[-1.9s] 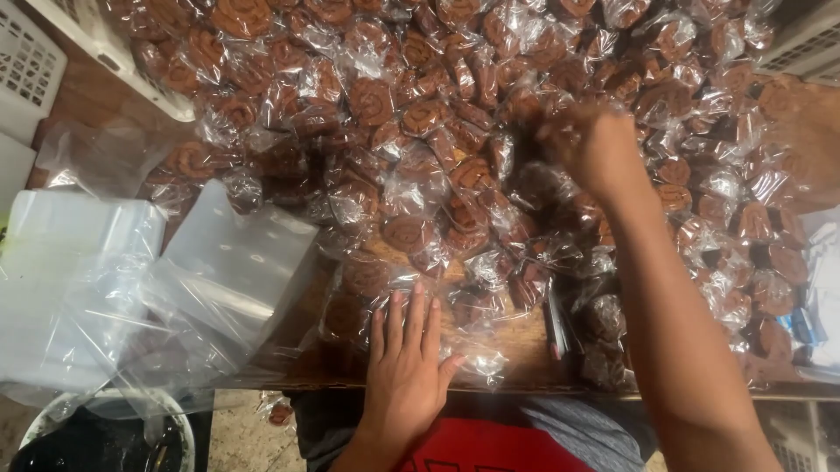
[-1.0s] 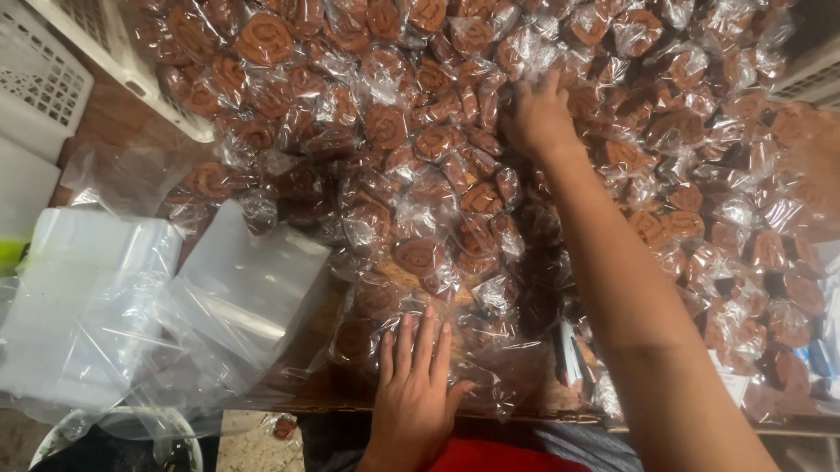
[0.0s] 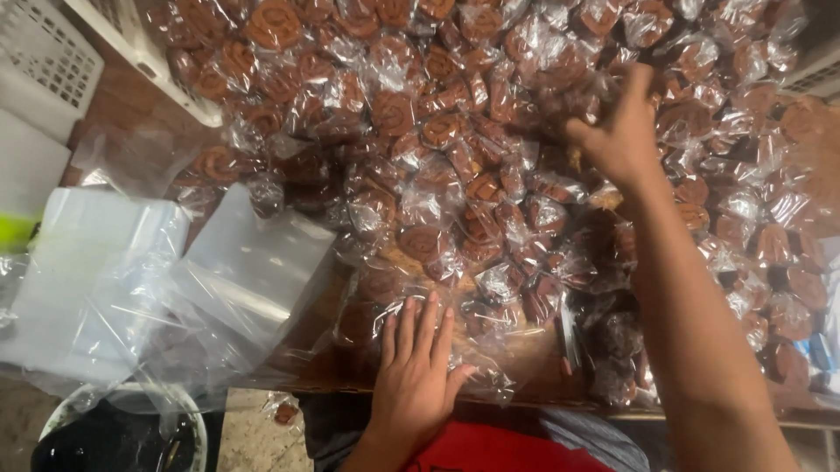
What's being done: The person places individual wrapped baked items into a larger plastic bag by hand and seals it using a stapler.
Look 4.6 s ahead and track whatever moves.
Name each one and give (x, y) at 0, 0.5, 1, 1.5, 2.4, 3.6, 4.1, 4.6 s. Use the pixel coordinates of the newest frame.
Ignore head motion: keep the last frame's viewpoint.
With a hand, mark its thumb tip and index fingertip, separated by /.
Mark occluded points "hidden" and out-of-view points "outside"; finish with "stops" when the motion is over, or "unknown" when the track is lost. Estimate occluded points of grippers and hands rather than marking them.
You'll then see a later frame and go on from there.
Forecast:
clear plastic packing bag: (400, 321) (400, 321) (413, 332) (410, 322) (418, 325) (417, 313) (434, 320) (430, 318)
wrapped brown roll cake slice: (500, 282) (500, 282) (500, 282) (557, 346) (477, 324) hidden hidden hidden
wrapped brown roll cake slice: (490, 319) (490, 319) (479, 365) (463, 361) (434, 355) hidden hidden hidden
left hand: (475, 366)/(448, 309) (538, 400)/(533, 372) (458, 375)/(477, 388) (469, 382)/(476, 327) (500, 414)/(537, 352) (523, 327)/(500, 335) (478, 389)/(479, 296) (481, 376)/(482, 295)
right hand: (572, 129)/(611, 71) (536, 381)/(526, 347) (490, 386)/(474, 374) (590, 343)/(560, 321) (488, 349)/(499, 313) (464, 349)/(463, 330) (530, 327)/(512, 309) (514, 368)/(498, 332)

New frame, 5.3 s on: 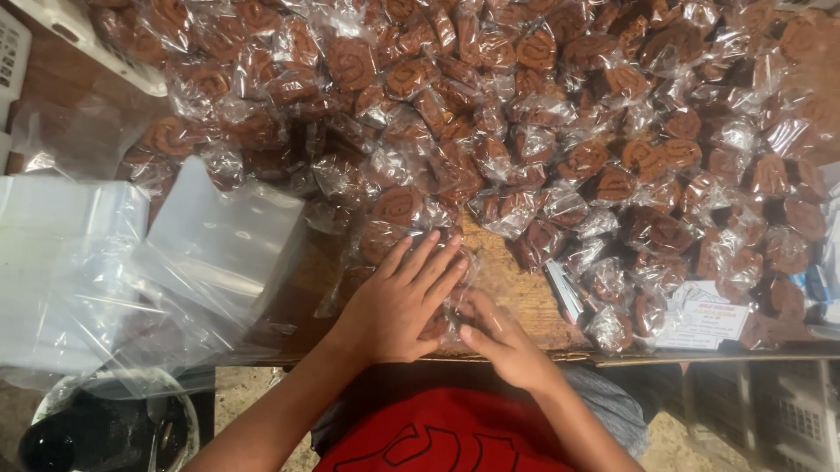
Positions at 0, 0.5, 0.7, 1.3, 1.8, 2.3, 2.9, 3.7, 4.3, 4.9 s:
clear plastic packing bag: (407, 282) (425, 284) (423, 281) (425, 282) (424, 285) (426, 284) (426, 284) (424, 287) (420, 280) (420, 280)
white printed paper label: (706, 319) (706, 319) (706, 319) (706, 319) (706, 319) (706, 319) (706, 319) (706, 319) (706, 319) (595, 296)
left hand: (448, 337)/(465, 263) (461, 347)/(472, 255) (462, 333)/(470, 264) (464, 333)/(473, 268) (474, 336)/(471, 269) (476, 339)/(474, 266) (468, 313)/(464, 248) (468, 316)/(469, 252) (474, 322)/(465, 253) (477, 323)/(466, 253)
right hand: (458, 329)/(443, 294) (479, 310)/(474, 300) (488, 301)/(475, 295) (477, 326)/(484, 287) (491, 304)/(482, 290) (484, 292)/(485, 251) (462, 307)/(479, 249) (471, 324)/(462, 284) (713, 319)/(742, 324) (637, 307)/(624, 300)

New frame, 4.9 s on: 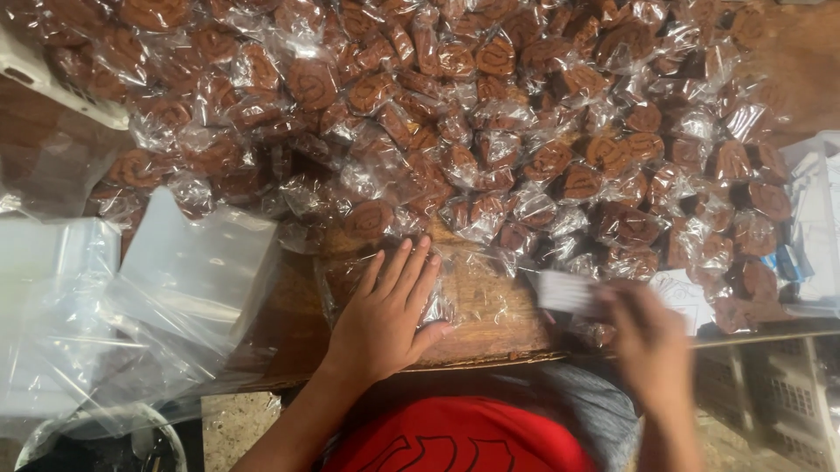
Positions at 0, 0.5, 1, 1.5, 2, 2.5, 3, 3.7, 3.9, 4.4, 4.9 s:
clear plastic packing bag: (394, 288) (392, 297) (389, 295) (387, 294) (386, 295) (387, 296) (390, 291) (425, 305) (437, 303) (444, 313) (462, 315)
white printed paper label: (568, 292) (475, 293) (469, 279) (459, 290) (445, 303) (394, 294) (370, 293) (418, 357) hidden hidden hidden
left hand: (454, 329)/(437, 259) (442, 329)/(414, 248) (410, 320)/(393, 242) (408, 321)/(395, 244) (372, 297)/(363, 229) (355, 294)/(353, 223) (408, 324)/(398, 221) (427, 353)/(434, 275) (455, 335)/(439, 265) (469, 345)/(452, 290) (461, 299)/(459, 301)
right hand: (610, 299)/(598, 293) (474, 298)/(481, 280) (461, 276)/(475, 245) (448, 291)/(458, 259) (447, 310)/(478, 278) (429, 287)/(430, 277) (465, 289)/(471, 307) (488, 289)/(463, 287) (514, 272)/(484, 275) (480, 290)/(477, 294) (490, 295)/(484, 301)

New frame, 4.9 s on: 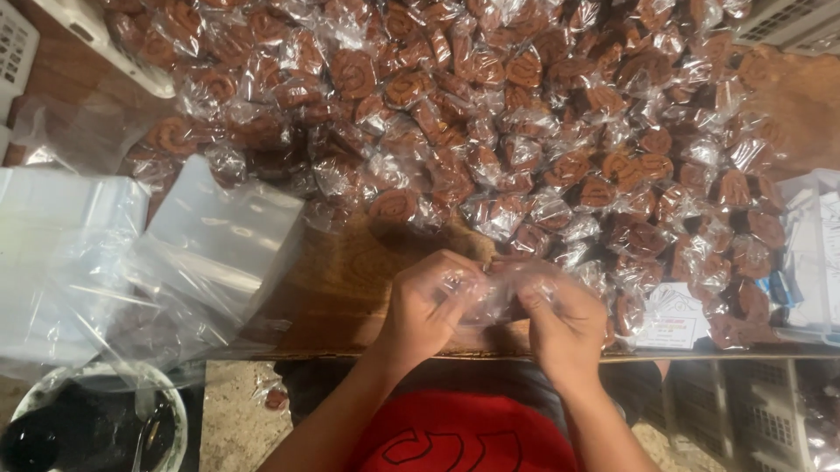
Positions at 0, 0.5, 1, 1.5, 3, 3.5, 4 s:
clear plastic packing bag: (486, 296) (496, 272) (489, 296) (501, 326) (471, 298) (491, 308) (507, 294)
left hand: (486, 282)/(483, 284) (433, 256)/(443, 276) (475, 319)/(448, 322) (488, 322)/(473, 338) (451, 270)/(456, 262) (483, 330)/(474, 317) (486, 316)/(485, 313)
right hand: (515, 279)/(507, 285) (559, 270)/(593, 250) (498, 300)/(498, 305) (494, 354)/(487, 287) (478, 305)/(495, 280) (520, 306)/(517, 314) (554, 316)/(552, 319)

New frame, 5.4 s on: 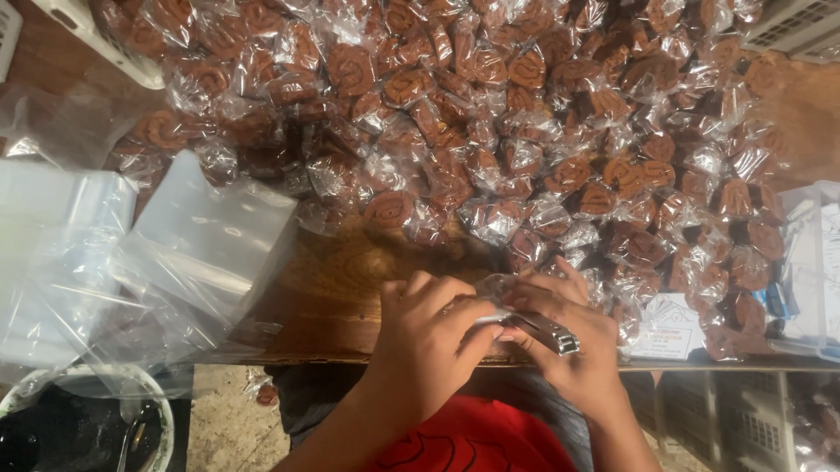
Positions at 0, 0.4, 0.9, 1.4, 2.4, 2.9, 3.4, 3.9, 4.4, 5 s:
clear plastic packing bag: (495, 308) (428, 284) (436, 288) (435, 285) (375, 280) stops
metal stapler: (541, 330) (614, 282) (543, 297) (536, 321) (478, 341) (484, 331) (486, 334) (485, 338) (476, 354) (473, 315)
white printed paper label: hidden (450, 303) (464, 300) (459, 302) (386, 295) stops
left hand: (499, 327)/(490, 315) (379, 285)/(382, 275) (382, 288)/(390, 280) (382, 289)/(373, 277) (311, 257)/(316, 252) stops
right hand: (502, 336)/(507, 308) (588, 301)/(583, 293) (538, 314)/(547, 294) (574, 308)/(567, 301) (526, 317)/(494, 304) (484, 299)/(486, 285) (471, 304)/(481, 287) (476, 316)/(477, 295) (474, 334)/(479, 344) (479, 321)/(470, 303)

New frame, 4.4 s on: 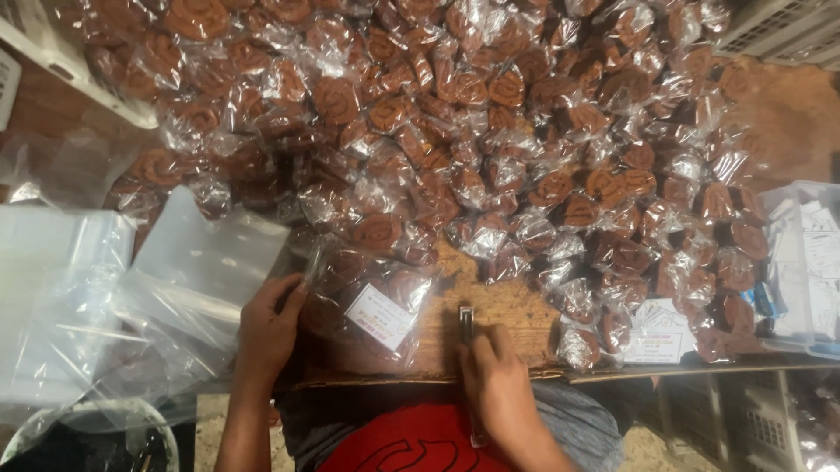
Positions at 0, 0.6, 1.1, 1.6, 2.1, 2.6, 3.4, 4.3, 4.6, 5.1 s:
metal stapler: (471, 367) (466, 328) (454, 326) stops
small blue staple box: (764, 303) (764, 303) (764, 303) (764, 303) (764, 303) (771, 277) (766, 276) (767, 271) stops
right hand: (467, 349)/(472, 358) (472, 336)/(461, 318) (492, 334)/(475, 311) (712, 306)/(709, 301) (693, 310)/(694, 283) (766, 295)/(764, 300) (749, 302)/(759, 322) (760, 286)/(761, 293) (772, 290)/(769, 288) (774, 284)/(770, 280)

